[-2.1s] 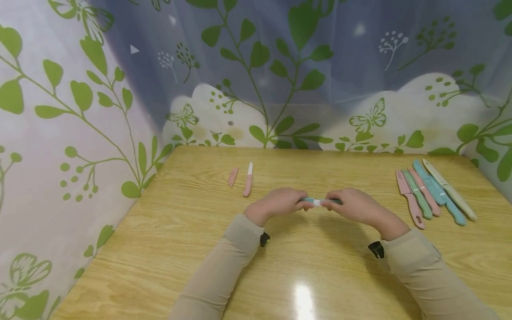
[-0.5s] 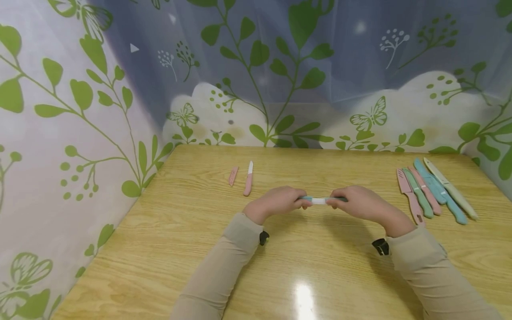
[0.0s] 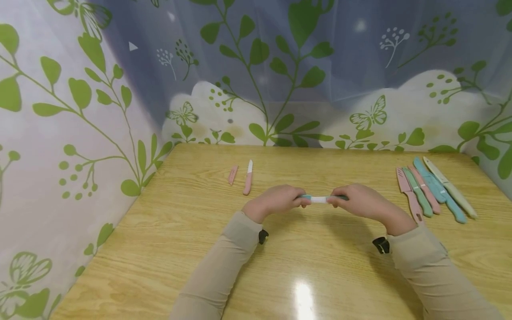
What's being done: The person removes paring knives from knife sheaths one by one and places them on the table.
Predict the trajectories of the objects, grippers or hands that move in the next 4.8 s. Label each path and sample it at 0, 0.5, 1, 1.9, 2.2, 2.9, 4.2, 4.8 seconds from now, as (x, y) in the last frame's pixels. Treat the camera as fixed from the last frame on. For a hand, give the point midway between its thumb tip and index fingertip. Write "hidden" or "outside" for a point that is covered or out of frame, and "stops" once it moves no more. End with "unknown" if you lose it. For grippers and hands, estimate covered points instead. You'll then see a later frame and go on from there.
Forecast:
small blue paring knife with white blade: (329, 199) (330, 199) (331, 198) (334, 197) (335, 196) (338, 195) (319, 170) (293, 179)
small blue knife sheath: (304, 197) (303, 197) (303, 197) (303, 194) (302, 194) (298, 192) (282, 169) (270, 183)
left hand: (304, 203) (304, 203) (304, 202) (303, 200) (303, 200) (299, 197) (280, 177) (272, 172)
right hand: (326, 202) (326, 201) (328, 201) (330, 200) (331, 200) (333, 199) (317, 174) (290, 179)

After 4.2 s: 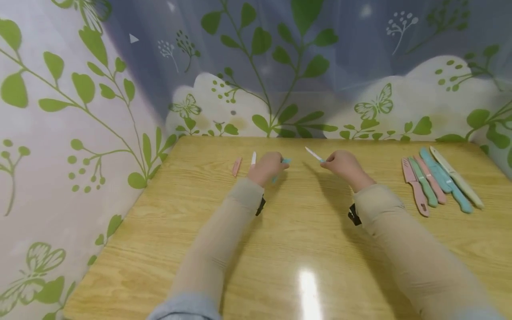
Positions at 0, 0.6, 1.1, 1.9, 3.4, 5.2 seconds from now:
small blue paring knife with white blade: (322, 162) (296, 171) (287, 175) stops
small blue knife sheath: (285, 162) (274, 175) (271, 176) stops
left hand: (284, 169) (276, 164) (272, 167) stops
right hand: (320, 166) (293, 171) (284, 176) (285, 175) (366, 174) unknown

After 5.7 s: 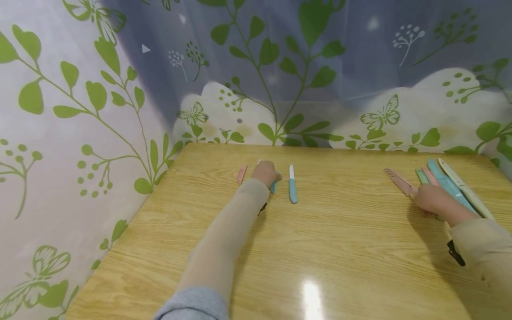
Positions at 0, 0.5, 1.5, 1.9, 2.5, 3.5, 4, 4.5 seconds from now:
pink-handled knife with steel blade: hidden (394, 184) (340, 206) (339, 210) (342, 209) stops
wide pink knife sheath: hidden (375, 172) (323, 204) (324, 209) (325, 210) stops
left hand: (276, 177) (277, 161) (315, 181) (329, 199) (329, 213) stops

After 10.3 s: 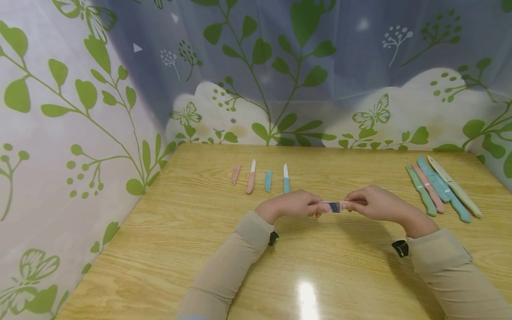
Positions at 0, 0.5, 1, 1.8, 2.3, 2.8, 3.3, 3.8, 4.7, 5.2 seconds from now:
pink-handled knife with steel blade: (343, 206) (344, 206) (345, 206) (346, 206) (347, 205) (348, 205) (349, 205) (351, 205) stops

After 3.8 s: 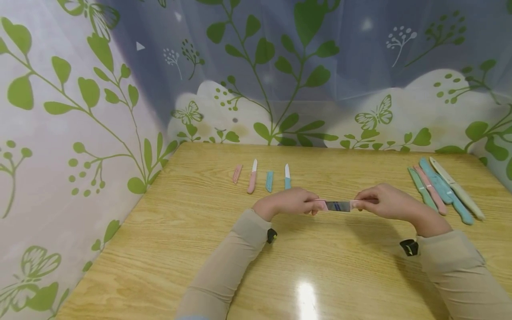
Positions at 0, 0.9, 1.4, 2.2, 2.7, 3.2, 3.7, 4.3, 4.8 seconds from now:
pink-handled knife with steel blade: (353, 205) (354, 205) (355, 204) (358, 204) (358, 204) (360, 204) stops

